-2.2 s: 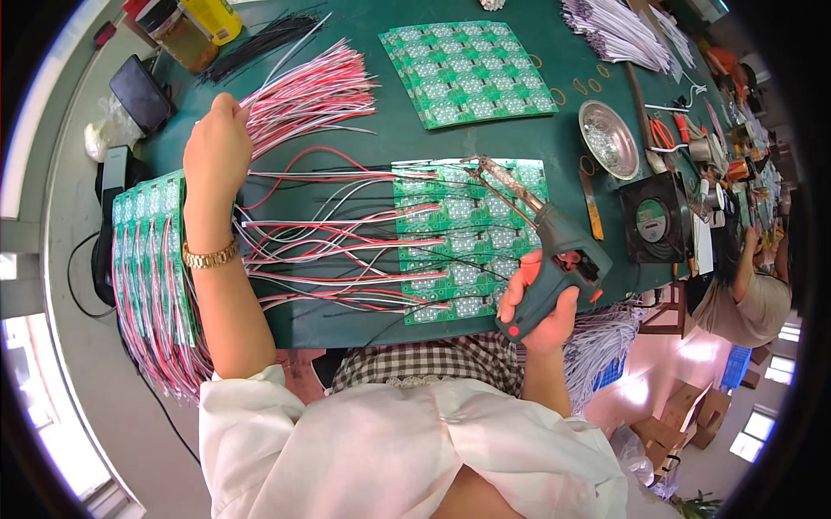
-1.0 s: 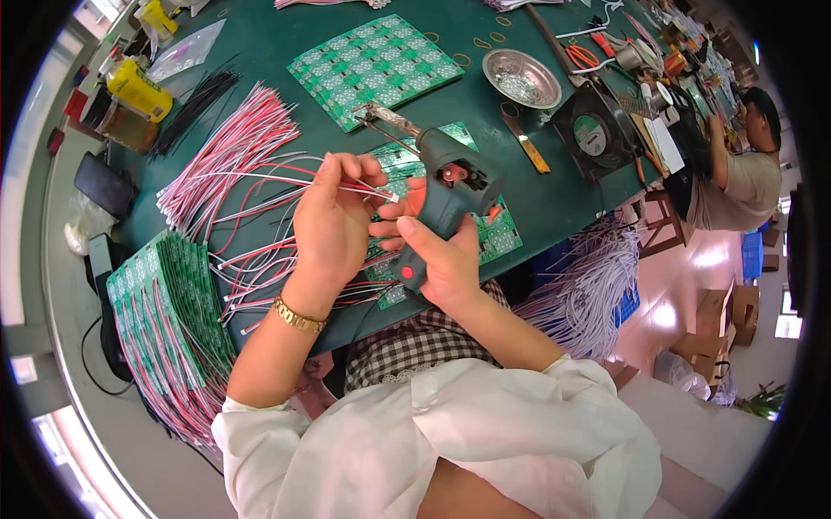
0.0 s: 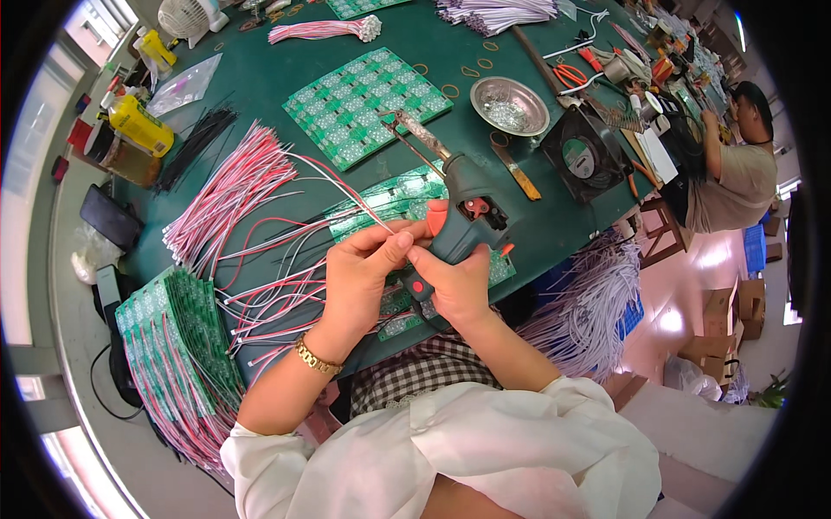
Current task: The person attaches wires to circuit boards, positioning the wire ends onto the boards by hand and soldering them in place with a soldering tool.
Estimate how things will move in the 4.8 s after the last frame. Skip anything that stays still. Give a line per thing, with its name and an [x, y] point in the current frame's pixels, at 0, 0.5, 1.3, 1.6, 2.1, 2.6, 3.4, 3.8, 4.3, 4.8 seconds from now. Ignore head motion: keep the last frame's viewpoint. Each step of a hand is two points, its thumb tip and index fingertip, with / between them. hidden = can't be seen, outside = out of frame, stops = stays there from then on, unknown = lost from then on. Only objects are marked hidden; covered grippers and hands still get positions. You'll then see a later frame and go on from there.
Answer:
dark green soldering gun with orange trigger: [467, 197] [474, 197] [509, 219] [519, 227] [559, 274] [537, 247] [545, 282] [531, 308] [551, 260] [520, 220]
red and white wire harness: [344, 192] [338, 202] [363, 214] [348, 209] [375, 243] [398, 210] [382, 240] [383, 270] [181, 275] [303, 217]
left hand: [408, 237]/[416, 227] [408, 233]/[417, 228] [367, 215]/[385, 218] [333, 202]/[354, 190] [308, 204]/[328, 197] [402, 231]/[424, 228] [315, 201]/[333, 192] [298, 204]/[311, 196] [92, 263]/[99, 229] [376, 190]/[388, 178]
right hand: [411, 248]/[429, 206] [418, 248]/[437, 208] [440, 263]/[461, 222] [451, 272]/[474, 232] [491, 309]/[515, 268] [470, 293]/[496, 250] [479, 324]/[505, 285] [470, 351]/[487, 321] [499, 300]/[514, 261] [506, 269]/[496, 234]

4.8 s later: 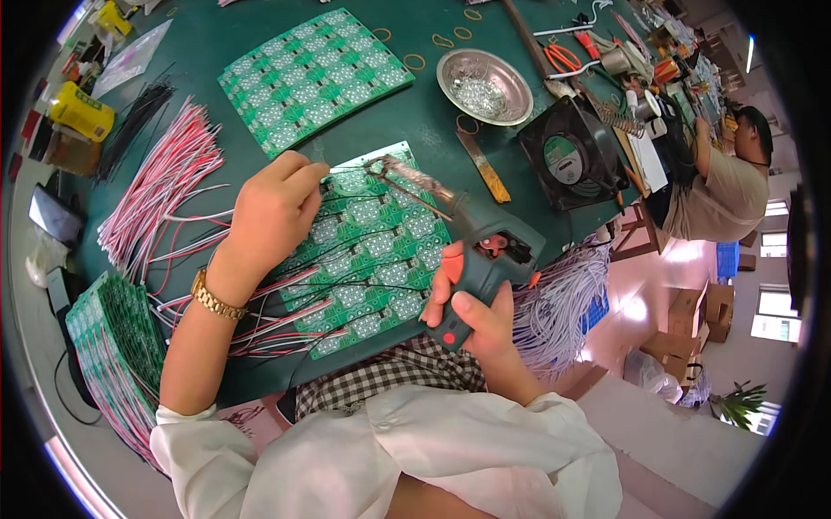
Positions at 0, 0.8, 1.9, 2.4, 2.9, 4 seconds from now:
dark green soldering gun with orange trigger: [483, 234] [443, 259] [459, 251] [452, 252] [443, 254] [438, 260]
left hand: [312, 184]/[326, 171] [313, 203]/[325, 187] stops
right hand: [459, 295]/[452, 246] [468, 323]/[417, 291] [469, 325]/[431, 303] [480, 331]/[419, 289] [473, 325]/[418, 303] [454, 335]/[416, 294]

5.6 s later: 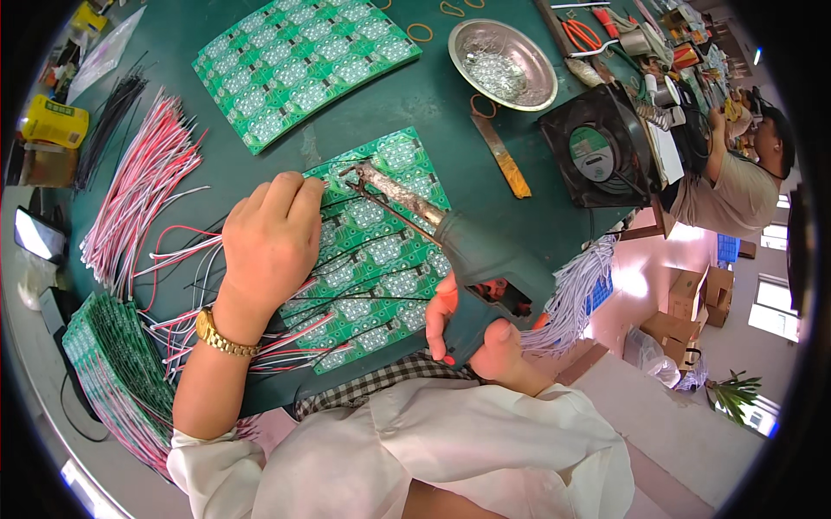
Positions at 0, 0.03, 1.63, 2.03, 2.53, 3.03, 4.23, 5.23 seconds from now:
dark green soldering gun with orange trigger: [474, 249] [472, 249] [464, 252] [458, 253] [463, 258] [455, 257] [615, 223] [559, 244]
red and white wire harness: [216, 243] [216, 242] [218, 242] [215, 242] [211, 241] [206, 243] [229, 223] [229, 223]
left hand: [306, 203]/[313, 189] [306, 203]/[313, 189] [309, 204]/[317, 185] [309, 203]/[318, 190] [303, 208]/[319, 188] [301, 206]/[319, 187] [318, 202]/[325, 189] [117, 261]/[117, 257]
right hand: [511, 328]/[437, 288] [510, 328]/[436, 289] [500, 334]/[432, 285] [493, 335]/[428, 288] [495, 344]/[424, 292] [484, 347]/[421, 292] [571, 255]/[569, 206] [513, 297]/[514, 237]

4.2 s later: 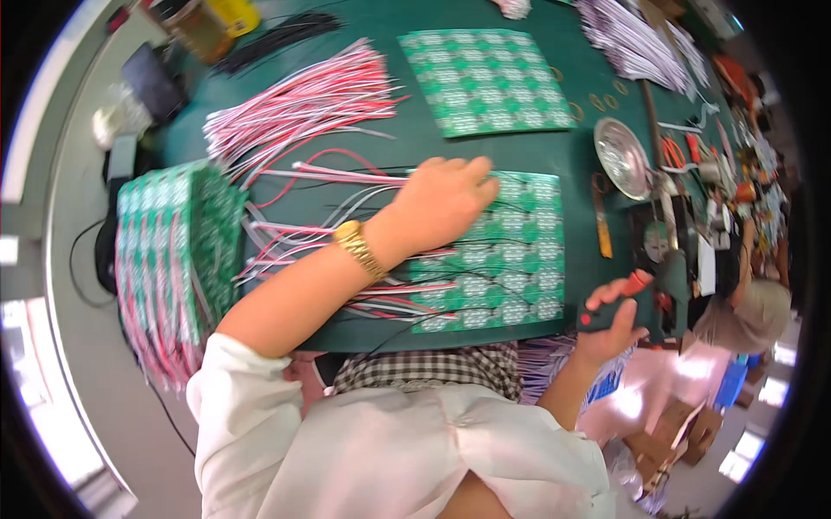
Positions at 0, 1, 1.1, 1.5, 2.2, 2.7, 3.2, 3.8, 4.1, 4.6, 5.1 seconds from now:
dark green soldering gun with orange trigger: [665, 285] [628, 287] [629, 297] [558, 296] [564, 305] [583, 331] [588, 320] [591, 339] [590, 344] [575, 349] [557, 361]
red and white wire harness: hidden [274, 97] [279, 108] [367, 263] [404, 263] [461, 274] [457, 276] [452, 277] [449, 279] [441, 295] [418, 369]
left hand: [475, 197]/[486, 190] [266, 146]/[264, 144] [285, 151]/[301, 139] [430, 288]/[443, 274] [484, 331]/[490, 311] [454, 266]/[468, 261] [516, 339]/[519, 306] [471, 294]/[479, 289] [415, 255]/[429, 248] [381, 233]/[399, 226] [289, 356]/[285, 344]
right hand: [633, 298]/[638, 268] [590, 316]/[599, 277] [588, 325]/[600, 285] [489, 333]/[524, 288] [492, 333]/[529, 297] [520, 362]/[555, 325] [523, 351]/[552, 315] [516, 358]/[556, 326] [520, 361]/[559, 335] [507, 366]/[544, 343] [505, 375]/[532, 349]

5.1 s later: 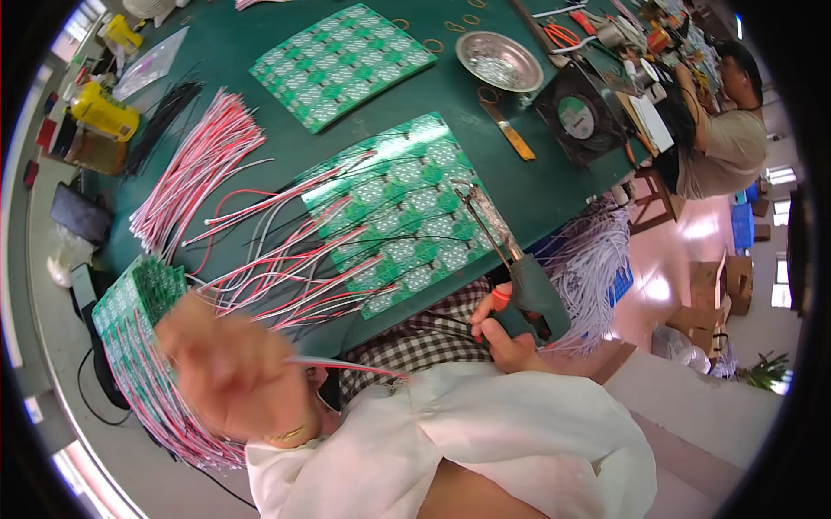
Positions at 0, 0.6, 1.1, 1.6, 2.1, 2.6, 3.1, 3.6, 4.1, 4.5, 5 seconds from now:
dark green soldering gun with orange trigger: [530, 285] [535, 278] [547, 338] [520, 363] [542, 359] [552, 354] [548, 332] [532, 359] [522, 360] [525, 363] [545, 356]
red and white wire harness: [318, 362] hidden hidden hidden hidden hidden [415, 272] hidden hidden hidden hidden
left hand: [196, 387]/[185, 378] [412, 291]/[428, 273] [409, 289]/[424, 272] [409, 289]/[423, 271] [409, 289]/[423, 272] [414, 289]/[425, 272] stops
right hand: [483, 324]/[497, 286] [494, 319]/[506, 280] [518, 378]/[512, 350] [499, 406]/[500, 361] [507, 393]/[509, 366] [510, 375]/[510, 352] [517, 361]/[509, 347] [504, 389]/[506, 360] [506, 385]/[507, 366] [506, 389]/[504, 370] [507, 388]/[510, 362]

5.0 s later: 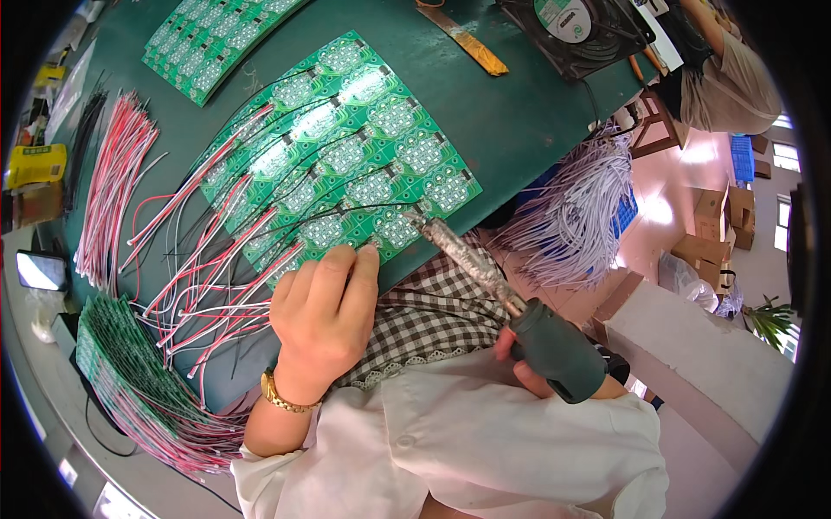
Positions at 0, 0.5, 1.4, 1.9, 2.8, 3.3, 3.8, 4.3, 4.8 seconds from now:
dark green soldering gun with orange trigger: [545, 332] [531, 336] [534, 337] [548, 319] [556, 275] [559, 269] [479, 216] [473, 234] [528, 244]
red and white wire harness: hidden hidden [360, 255] [332, 276] [278, 316] [278, 316] hidden hidden hidden
red and white wire harness: hidden hidden hidden hidden hidden [74, 176] [186, 253] [266, 267] [270, 240]
left hand: [361, 272]/[368, 251] [356, 276]/[367, 250] [356, 280]/[372, 252] [357, 282]/[371, 254] [113, 253]/[112, 257] [82, 249]/[89, 242] [238, 270]/[265, 246] [322, 302]/[342, 269] [290, 274]/[323, 248]
right hand: [500, 372]/[501, 341] [499, 378]/[500, 336] [506, 369]/[504, 346] [511, 359]/[507, 337] [537, 330]/[525, 280] [538, 330]/[526, 275] [409, 298]/[413, 236] [380, 315]/[389, 288] [421, 310]/[457, 256]

